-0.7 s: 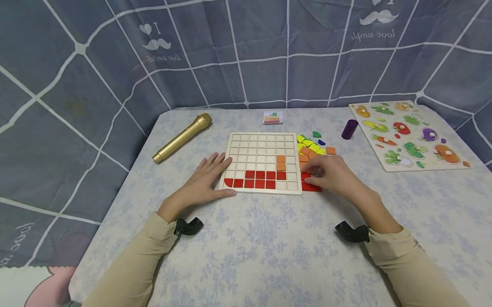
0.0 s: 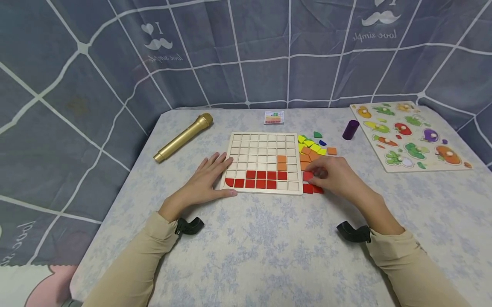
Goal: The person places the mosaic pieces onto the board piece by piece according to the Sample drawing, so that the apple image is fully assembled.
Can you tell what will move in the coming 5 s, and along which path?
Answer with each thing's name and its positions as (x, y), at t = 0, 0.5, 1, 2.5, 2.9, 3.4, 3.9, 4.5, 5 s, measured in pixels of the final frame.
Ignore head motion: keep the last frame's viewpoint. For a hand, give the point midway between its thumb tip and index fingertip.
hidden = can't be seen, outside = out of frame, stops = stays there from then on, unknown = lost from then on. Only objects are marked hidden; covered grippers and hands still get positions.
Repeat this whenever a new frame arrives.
red square tile: (307, 176) (305, 173) (273, 167) (241, 174) stops
red square tile: (307, 188) (307, 188) (307, 188) (307, 188) (307, 188) (307, 188) (309, 187) (307, 182) (279, 172)
right hand: (305, 177) (304, 173) (271, 165) (244, 176) (278, 181) (304, 189) (305, 190) (302, 185) (272, 174)

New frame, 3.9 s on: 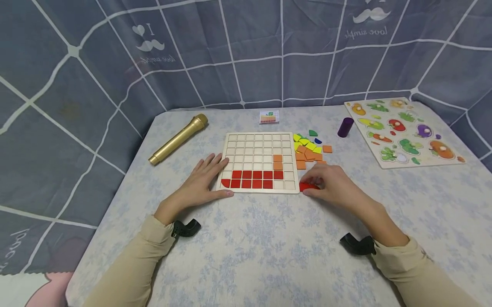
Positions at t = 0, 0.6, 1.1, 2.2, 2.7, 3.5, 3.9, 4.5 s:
red square tile: (304, 186) (303, 181) (274, 172) (228, 171) stops
right hand: (300, 189) (298, 183) (268, 174) (221, 172) (221, 173) (253, 170) (292, 178) (308, 194)

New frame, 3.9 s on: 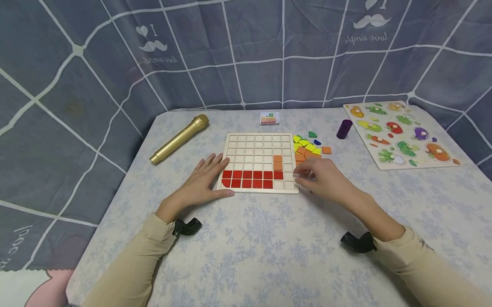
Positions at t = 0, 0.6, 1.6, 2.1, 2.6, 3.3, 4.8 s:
red quarter-circle tile: hidden (314, 188) (285, 178) (279, 183) stops
orange square tile: (321, 165) (321, 165) (321, 165) (321, 165) (321, 165) (319, 164) (284, 157)
right hand: (293, 179) (308, 194) (283, 176) (276, 182) (277, 185) (313, 163) (280, 157)

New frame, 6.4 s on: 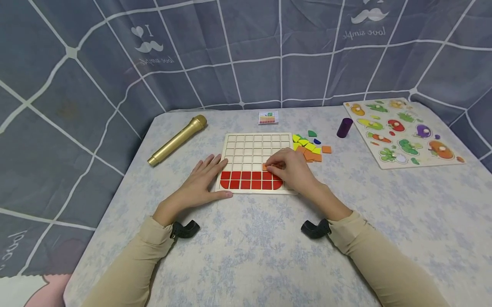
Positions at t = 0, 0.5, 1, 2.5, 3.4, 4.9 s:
orange square tile: hidden hidden (306, 155) (278, 159) (262, 164) (256, 166)
right hand: (264, 167) (289, 149) (299, 154) (276, 160) (261, 166) (303, 140)

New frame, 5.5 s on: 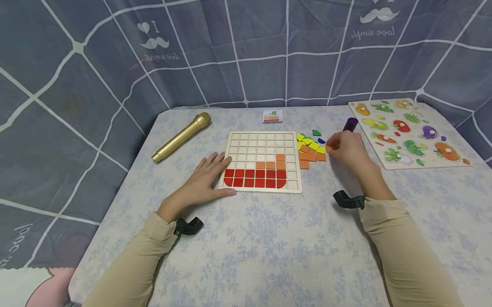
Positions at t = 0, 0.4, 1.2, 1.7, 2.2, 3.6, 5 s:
orange square tile: (330, 148) (329, 147) (284, 157) (276, 161) (259, 161) (251, 165) (251, 165)
right hand: (327, 149) (326, 147) (281, 157) (272, 161) (255, 162) (278, 145) (300, 147)

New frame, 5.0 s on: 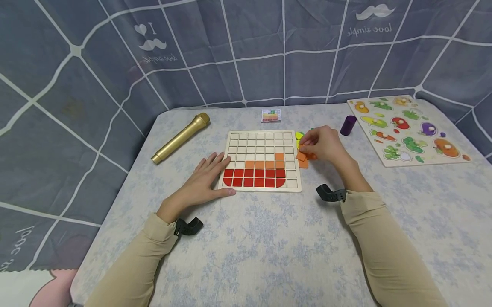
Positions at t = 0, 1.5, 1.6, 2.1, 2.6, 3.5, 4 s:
orange square tile: (303, 148) (271, 157) (270, 157) (270, 157) (270, 157) (270, 157) hidden
orange square tile: (311, 152) (311, 152) (311, 152) (311, 152) (310, 151) (286, 153) (268, 158)
right hand: (298, 147) (267, 156) (270, 153) (302, 143) (307, 149) (282, 153) (263, 158)

